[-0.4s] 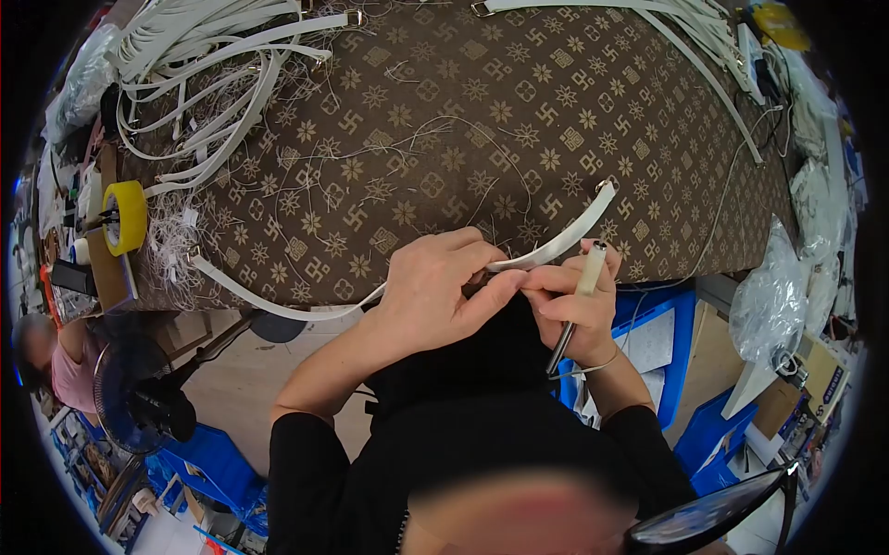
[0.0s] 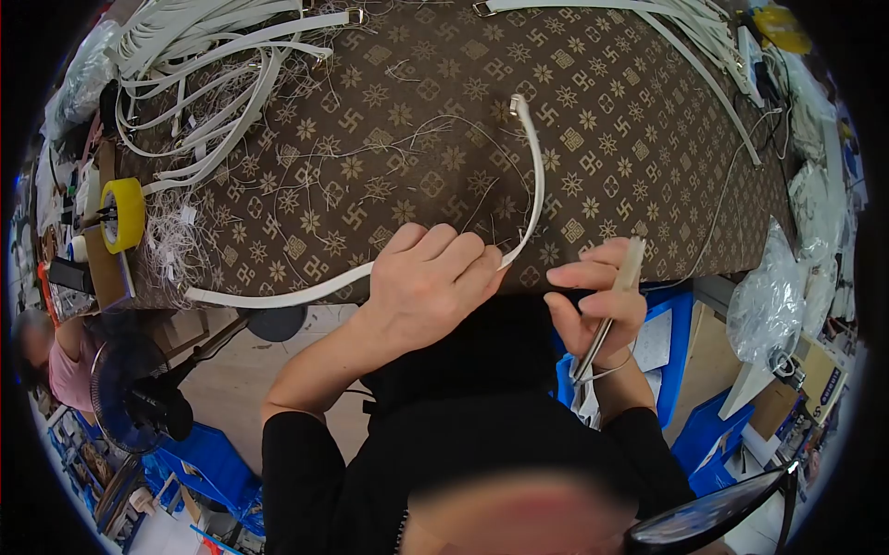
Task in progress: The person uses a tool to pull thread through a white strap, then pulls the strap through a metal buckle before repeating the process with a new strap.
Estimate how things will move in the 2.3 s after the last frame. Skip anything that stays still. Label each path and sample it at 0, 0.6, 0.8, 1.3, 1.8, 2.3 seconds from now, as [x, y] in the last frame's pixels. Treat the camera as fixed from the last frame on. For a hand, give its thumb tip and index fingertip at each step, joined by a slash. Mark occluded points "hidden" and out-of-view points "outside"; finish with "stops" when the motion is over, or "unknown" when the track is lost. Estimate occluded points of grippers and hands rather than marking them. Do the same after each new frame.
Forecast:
white strap with metal buckles: [367, 271] [375, 257] [368, 257] [360, 259] [363, 260] [341, 213]
metal threading tool with cream handle: [615, 305] [565, 287] [591, 295] [598, 311] [578, 307] [649, 279]
left hand: [485, 267]/[491, 254] [476, 264]/[480, 251] [464, 265]/[472, 251] [466, 271]/[478, 253] [463, 272]/[476, 255] [462, 227]/[464, 201]
right hand: [534, 298]/[562, 305] [504, 283]/[527, 292] [526, 277]/[559, 286] [531, 283]/[573, 286] [516, 286]/[544, 290] [617, 271]/[637, 243]

